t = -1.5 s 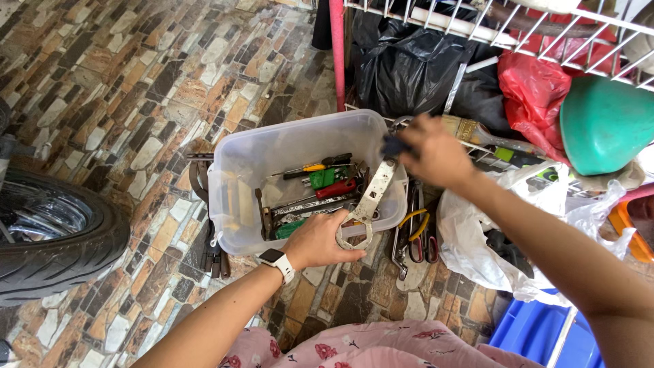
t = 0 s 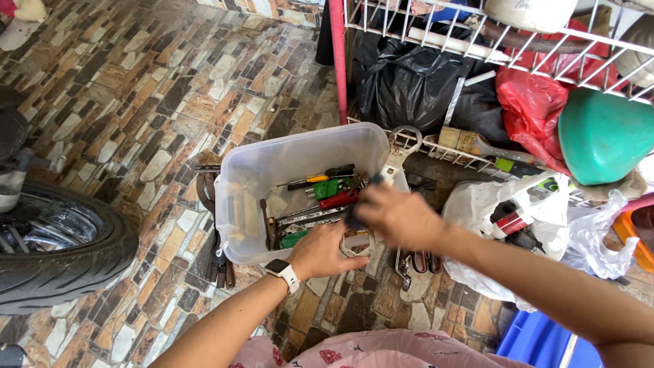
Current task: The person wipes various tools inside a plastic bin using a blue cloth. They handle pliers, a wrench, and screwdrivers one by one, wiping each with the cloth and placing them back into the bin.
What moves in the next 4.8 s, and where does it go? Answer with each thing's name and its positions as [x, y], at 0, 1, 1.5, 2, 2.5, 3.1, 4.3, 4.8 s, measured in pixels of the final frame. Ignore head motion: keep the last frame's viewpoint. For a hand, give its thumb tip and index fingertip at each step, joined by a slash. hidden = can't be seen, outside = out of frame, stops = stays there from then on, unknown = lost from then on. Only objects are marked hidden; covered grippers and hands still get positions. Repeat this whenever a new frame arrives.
large flat silver ring wrench: [384, 182] [382, 182] [374, 198] [376, 196] [374, 197] [377, 195] [382, 183] [379, 194]
dark blue cloth: [358, 213] [351, 211] [380, 166] [395, 151] [382, 162] [381, 159] [351, 202] [390, 136]
right hand: [379, 228]/[361, 211] [376, 217]/[361, 207] [387, 182]/[383, 164] [402, 165]/[396, 146] [389, 175]/[385, 157] [389, 172]/[386, 155] [361, 230]/[353, 206] [396, 152]/[397, 130]

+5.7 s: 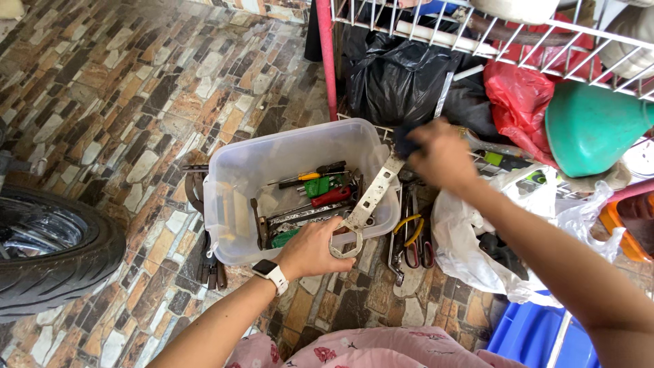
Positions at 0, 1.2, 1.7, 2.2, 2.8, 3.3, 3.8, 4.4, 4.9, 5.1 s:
dark blue cloth: [406, 140] [422, 135] [386, 155] [350, 209] [362, 197] [422, 125] [405, 131] [349, 209] [363, 195] [330, 246]
left hand: [351, 265]/[339, 222] [341, 232]/[329, 235] [344, 240]/[327, 213] [354, 261]/[332, 222] [353, 262]/[332, 216] [353, 259]/[333, 216] [351, 258]/[342, 207] [351, 260]/[337, 212] [351, 262]/[327, 200] [349, 266]/[329, 195]
right hand: [415, 157]/[412, 134] [417, 141]/[420, 127] [382, 171]/[398, 148] [374, 230]/[359, 212] [384, 214]/[363, 203] [422, 135]/[424, 118] [414, 146]/[407, 124] [363, 244]/[351, 224] [372, 221]/[359, 204] [351, 271]/[336, 251]

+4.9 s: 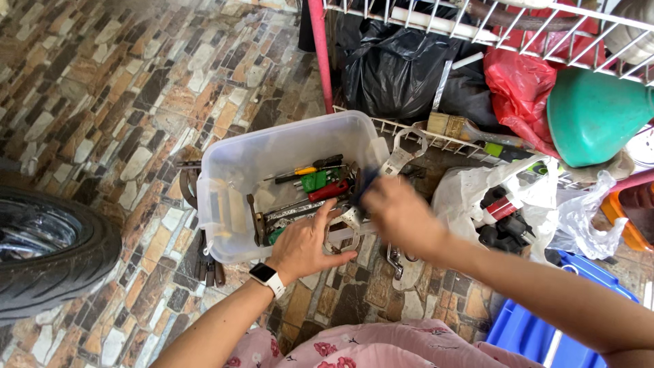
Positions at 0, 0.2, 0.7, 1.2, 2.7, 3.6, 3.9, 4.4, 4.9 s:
large flat silver ring wrench: [380, 178] [376, 188] [376, 188] [367, 198] [376, 190] [376, 188] [369, 198] [379, 187] [377, 189]
dark blue cloth: [364, 189] [331, 240] [338, 234] [377, 172] [343, 227] [344, 224] [375, 179] [353, 220] [392, 166]
left hand: [352, 256]/[327, 194] [350, 260]/[329, 190] [352, 260]/[331, 200] [354, 258]/[331, 213] [352, 261]/[332, 223] [350, 262]/[330, 217] [355, 262]/[332, 215] [356, 262]/[332, 219] [339, 231]/[336, 214]
right hand: [372, 215]/[360, 198] [353, 265]/[338, 246] [364, 263]/[351, 247] [383, 208]/[366, 174] [345, 250]/[331, 224] [345, 250]/[336, 226] [375, 194]/[366, 180] [355, 243]/[353, 226] [391, 175]/[392, 155]

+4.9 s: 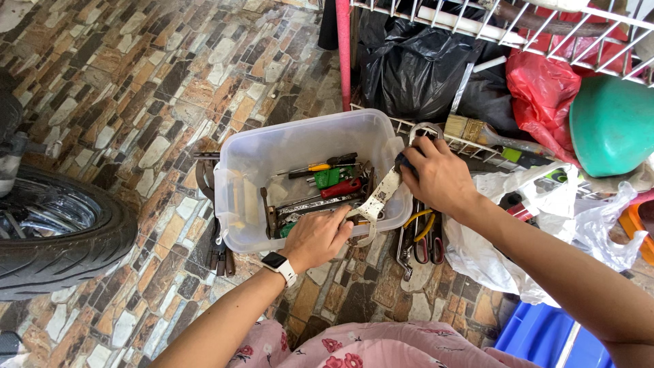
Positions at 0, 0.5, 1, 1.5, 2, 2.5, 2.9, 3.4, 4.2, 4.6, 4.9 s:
large flat silver ring wrench: [389, 184] [390, 182] [390, 182] [391, 180] [399, 173] [387, 185] [391, 179] [391, 180] [353, 198] [362, 198] [364, 192]
dark blue cloth: [406, 162] [355, 217] [355, 237] [366, 213] [367, 197] [386, 169] [443, 126] [450, 141] [452, 125] [444, 141] [427, 138]
left hand: [351, 224]/[348, 207] [344, 225]/[344, 208] [346, 224]/[347, 212] [348, 223]/[345, 216] [348, 224]/[346, 217] [348, 223]/[344, 218] [349, 221]/[343, 217] [387, 208]/[371, 181] [335, 245]/[358, 214] [343, 245]/[360, 216] [344, 235]/[353, 203]
right hand: [404, 170]/[406, 150] [360, 242]/[353, 222] [363, 272]/[353, 254] [373, 233]/[369, 215] [377, 216]/[372, 200] [394, 181]/[392, 167] [438, 135]/[445, 117] [439, 143]/[444, 131] [442, 118]/[441, 120] [423, 146]/[427, 135] [422, 132]/[429, 118]

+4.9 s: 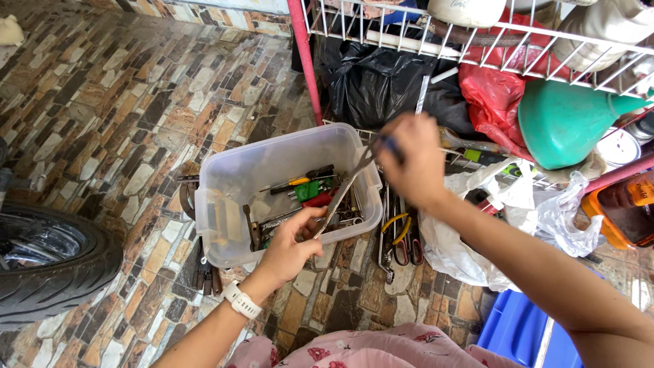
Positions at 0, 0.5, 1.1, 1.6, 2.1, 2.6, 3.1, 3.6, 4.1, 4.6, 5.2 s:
large flat silver ring wrench: [336, 202] [325, 208] [333, 218] [315, 214] [152, 206] [171, 237] [191, 215] [196, 226] stops
dark blue cloth: [388, 148] [373, 162] [411, 141] [348, 172] [336, 220] [308, 232] [310, 224] [312, 221] [346, 200] [336, 201] [340, 199]
red-handled screwdriver: [318, 200] [318, 200] [318, 200] [318, 200] [318, 200] [318, 200] [318, 200] [318, 200] [318, 200] [318, 200] [334, 202]
left hand: [319, 245]/[326, 214] [297, 242]/[307, 204] [298, 252]/[308, 218] [310, 253]/[327, 225] [192, 243]/[184, 212] [199, 260]/[187, 240] [217, 243]/[203, 220] [208, 223]/[193, 212] [283, 197]/[286, 192] [333, 208]/[334, 203] [327, 206]/[331, 195]
right hand: [384, 143]/[388, 130] [374, 168]/[374, 153] [405, 151]/[406, 135] [354, 191]/[350, 177] [332, 224]/[330, 208] [303, 236]/[301, 221] [305, 227]/[306, 212] [309, 221]/[310, 209] [341, 195]/[346, 190] [331, 196]/[337, 188] [333, 194]/[339, 189]

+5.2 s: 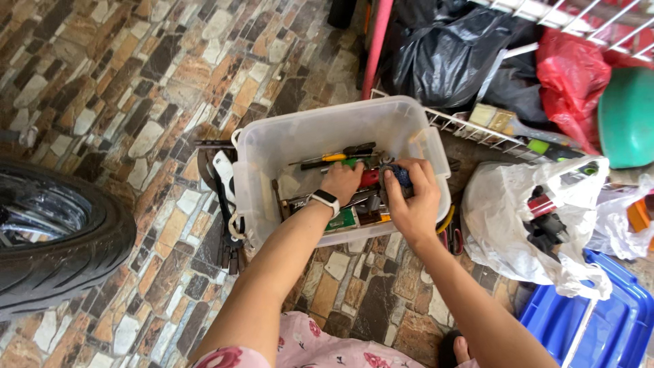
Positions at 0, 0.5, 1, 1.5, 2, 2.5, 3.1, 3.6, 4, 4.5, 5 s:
dark blue cloth: [396, 179] [414, 157] [428, 124] [442, 140] [422, 151] [440, 108] [415, 160] [411, 163] [401, 219] [384, 217] [379, 210]
red-handled screwdriver: [369, 178] [349, 147] [450, 236] [471, 223] [467, 223] [445, 249] [431, 243] [420, 235] [371, 207] [361, 210] [368, 201]
left hand: [351, 181]/[355, 168] [341, 158]/[343, 146] [356, 173]/[387, 153] [411, 185]/[414, 170] [426, 188]/[420, 190] [406, 203]/[421, 211] [397, 197]/[409, 207] [379, 190]/[388, 191] [321, 180]/[344, 172] [315, 182]/[331, 169] [333, 194]/[354, 181]
right hand: [389, 172]/[395, 166] [407, 149]/[413, 144] [421, 118]/[420, 122] [461, 113]/[435, 126] [409, 146]/[410, 145] [427, 99]/[428, 99] [396, 177]/[401, 164] [398, 168]/[401, 164] [395, 230]/[394, 211] [383, 223]/[380, 213] [375, 223]/[372, 201]

